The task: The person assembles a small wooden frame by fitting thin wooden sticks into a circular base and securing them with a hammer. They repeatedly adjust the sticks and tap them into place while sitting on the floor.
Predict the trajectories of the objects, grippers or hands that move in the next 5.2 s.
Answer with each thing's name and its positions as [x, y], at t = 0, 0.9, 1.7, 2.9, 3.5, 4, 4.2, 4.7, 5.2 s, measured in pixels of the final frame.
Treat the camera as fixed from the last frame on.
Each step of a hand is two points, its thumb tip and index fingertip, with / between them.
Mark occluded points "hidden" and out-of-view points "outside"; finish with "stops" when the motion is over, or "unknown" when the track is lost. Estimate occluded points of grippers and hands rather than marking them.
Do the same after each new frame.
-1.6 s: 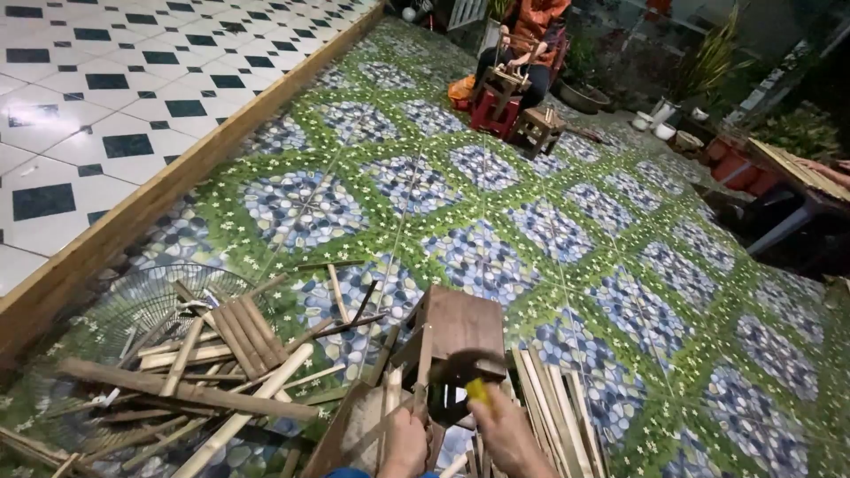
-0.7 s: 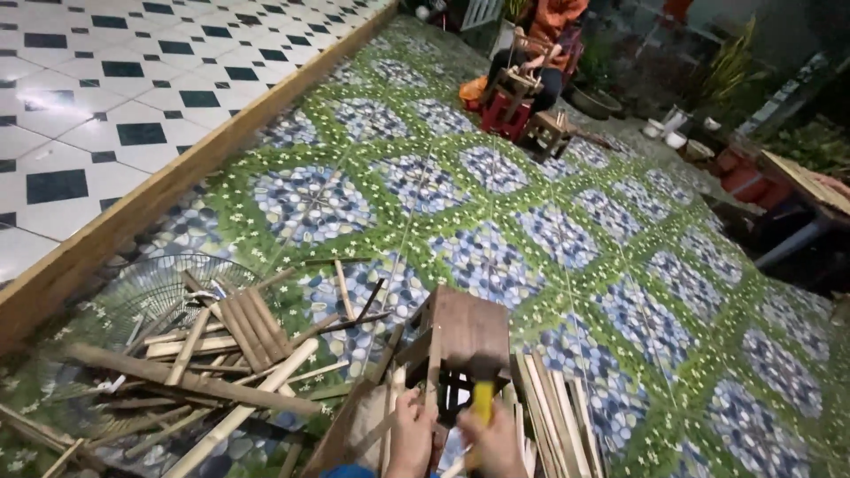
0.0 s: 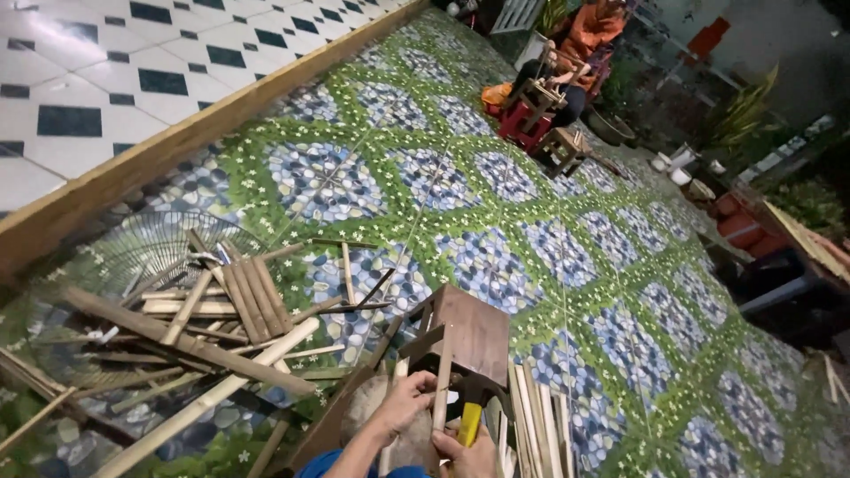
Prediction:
claw hammer with yellow handle: [469, 424] [467, 427] [468, 424] [487, 389] [519, 349] [508, 364] [489, 373] [513, 364] [514, 369]
small bamboo frame with two crossbars: [414, 392] [419, 389] [409, 386] [405, 385] stops
left hand: [443, 395]/[445, 390] [441, 387]/[440, 388] [428, 401]/[423, 414] [425, 392]/[431, 418] [430, 394]/[433, 417] [434, 395]/[432, 416] [427, 395]/[425, 409] [430, 397]/[432, 413] [434, 397]/[431, 412]
right hand: [434, 433]/[455, 428] [431, 423]/[457, 428] [448, 429]/[456, 420] [478, 400]/[476, 400] [506, 353]/[506, 358] [495, 362]/[489, 362] [478, 381]/[477, 357] [498, 368]/[489, 353] [500, 372]/[509, 346]

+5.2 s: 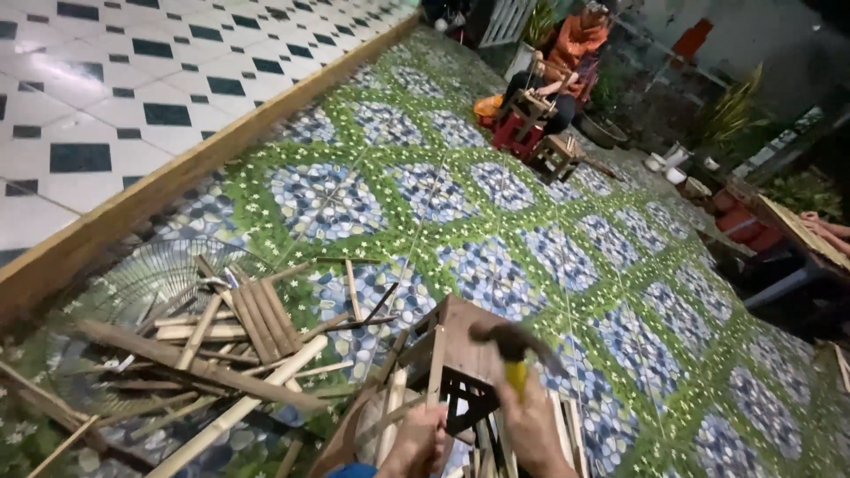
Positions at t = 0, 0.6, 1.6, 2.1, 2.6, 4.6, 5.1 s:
claw hammer with yellow handle: [517, 374] [486, 401] [495, 408] hidden hidden hidden hidden
small bamboo frame with two crossbars: [408, 397] [411, 396] [414, 403] [402, 377] [386, 372] [458, 340] [442, 368]
left hand: [442, 407]/[439, 421] [445, 405]/[443, 423] [453, 420]/[434, 428] [400, 396]/[403, 379] [333, 403]/[336, 387] [409, 345]/[409, 326] [404, 345]/[409, 339]
right hand: [503, 378]/[511, 353] [476, 413]/[485, 396] [474, 418]/[476, 410] unknown

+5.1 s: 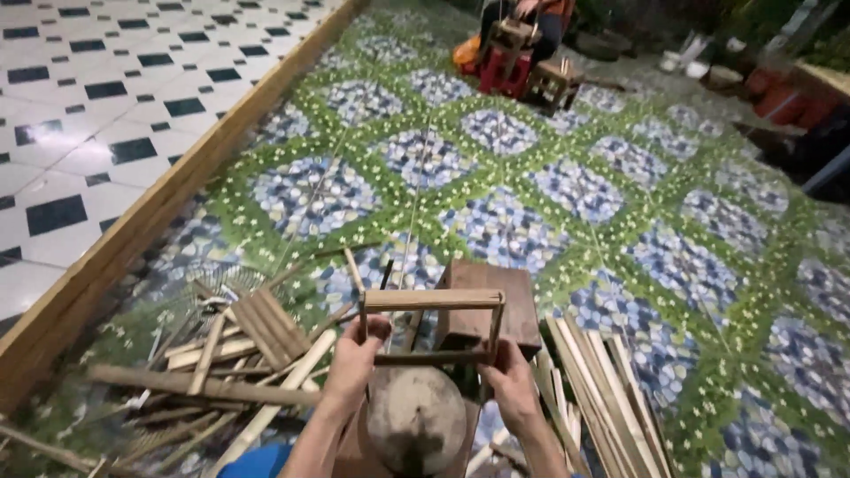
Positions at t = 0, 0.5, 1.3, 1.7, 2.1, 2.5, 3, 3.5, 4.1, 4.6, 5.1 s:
small bamboo frame with two crossbars: [430, 345] [413, 385] [410, 392] [415, 363] [433, 386] [421, 388] [421, 373] [412, 378] [415, 421] [419, 420] [413, 412]
left hand: [381, 331]/[386, 322] [369, 371]/[369, 359] [371, 394]/[369, 365] [341, 362]/[316, 339] [358, 386]/[369, 390] [351, 382]/[345, 409] [359, 382]/[363, 379] [401, 419]/[397, 398] [354, 373]/[376, 373] [340, 372]/[379, 379] [357, 385]/[365, 370]
right hand: [481, 368]/[480, 348] [457, 393]/[458, 375] [456, 399]/[459, 379] [461, 403]/[467, 385] [493, 394]/[499, 385] [480, 397]/[483, 391] [476, 409]/[473, 388] [420, 446]/[422, 421] [490, 408]/[491, 385] [490, 407]/[489, 388] [479, 411]/[478, 381]

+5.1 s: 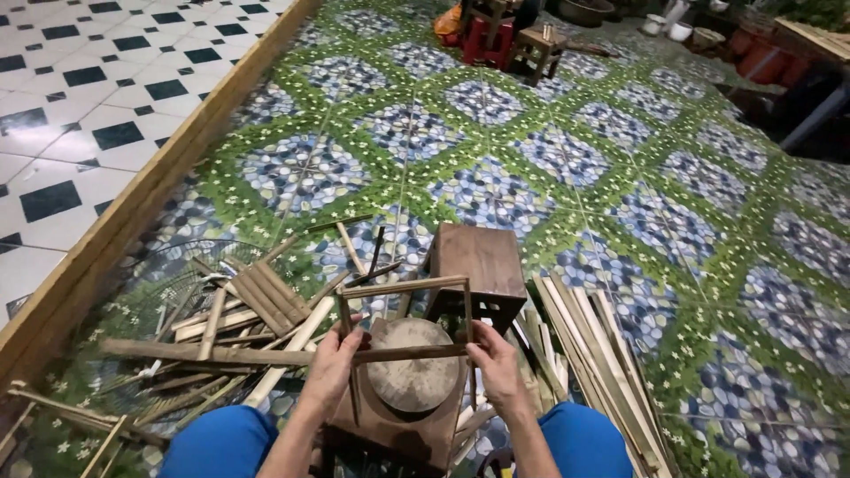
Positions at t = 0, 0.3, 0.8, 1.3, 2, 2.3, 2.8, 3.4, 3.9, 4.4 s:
small bamboo frame with two crossbars: [409, 349] [405, 359] [397, 367] [391, 369] [393, 368] [396, 356] [399, 357] [401, 351] stops
left hand: [357, 328]/[364, 317] [356, 334]/[350, 323] [349, 329]/[353, 331] [342, 325]/[347, 342] [344, 327]/[350, 334] [349, 326]/[348, 313] [342, 362]/[353, 342] [350, 340]/[351, 342] [353, 349]/[353, 349] [352, 344]/[338, 342]
right hand: [469, 345]/[467, 321] [461, 349]/[462, 325] [456, 354]/[450, 333] [454, 356]/[446, 335] [450, 368]/[446, 333] [452, 356]/[451, 326] [453, 368]/[444, 349] [457, 349]/[451, 340] [466, 342]/[468, 357] [450, 344]/[445, 344]

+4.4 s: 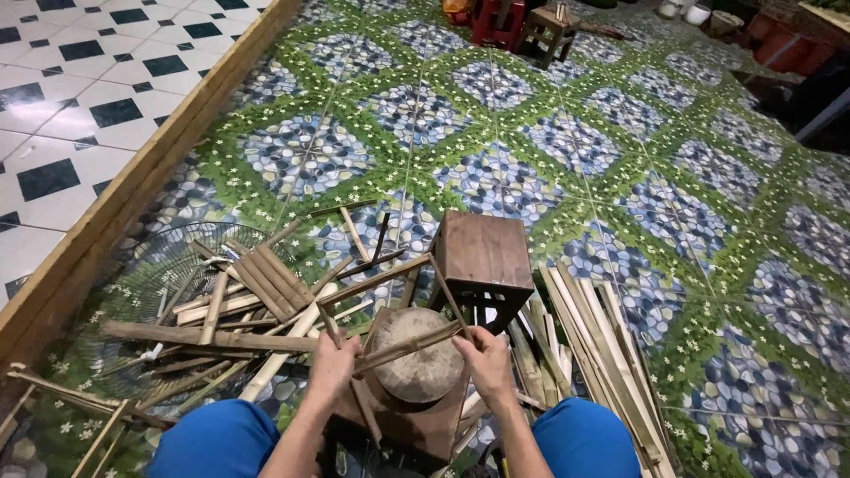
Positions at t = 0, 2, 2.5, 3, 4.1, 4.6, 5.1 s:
claw hammer with yellow handle: [509, 471] [509, 471] [536, 430] [560, 392] [461, 360] [451, 371] [442, 348]
small bamboo frame with two crossbars: [402, 343] [424, 361] [414, 364] [419, 366] [435, 318] [429, 323] [421, 323]
left hand: [355, 335]/[341, 332] [398, 333]/[398, 324] [379, 355]/[380, 330] [393, 329]/[393, 320] [413, 309]/[408, 299] [395, 302]/[399, 308] [378, 308]/[384, 325]
right hand: [456, 338]/[451, 337] [584, 349]/[583, 354] unknown

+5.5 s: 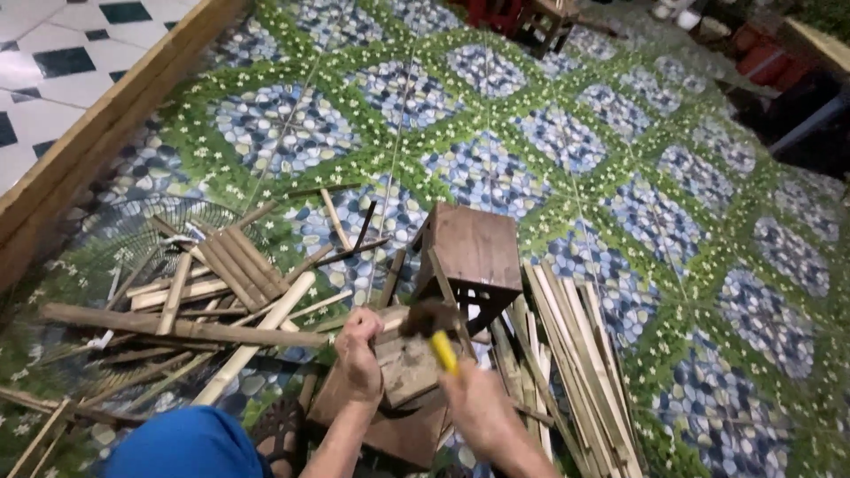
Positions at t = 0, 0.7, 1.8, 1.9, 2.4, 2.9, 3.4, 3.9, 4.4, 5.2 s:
claw hammer with yellow handle: [444, 352] [507, 398] [502, 409] stops
small bamboo frame with two crossbars: [408, 339] [403, 339] [404, 338] [404, 338] [408, 335] [410, 338] [415, 338] [422, 329] [399, 332] [404, 322]
left hand: [360, 320]/[371, 341] [327, 313]/[339, 328] [355, 345]/[362, 366] [353, 344]/[359, 362] [354, 349]/[371, 362] [352, 351]/[362, 360] [370, 364]/[379, 373] [380, 355]/[378, 359] [344, 319]/[343, 320] [342, 317]/[342, 329]
right hand: [442, 373]/[442, 379] [509, 404]/[508, 408] [413, 350]/[387, 342] [418, 347]/[388, 340] [391, 337]/[398, 341] [401, 352]/[393, 346] [452, 363]/[457, 361] [467, 315]/[454, 293] [510, 283]/[533, 260] [482, 317]/[475, 324]

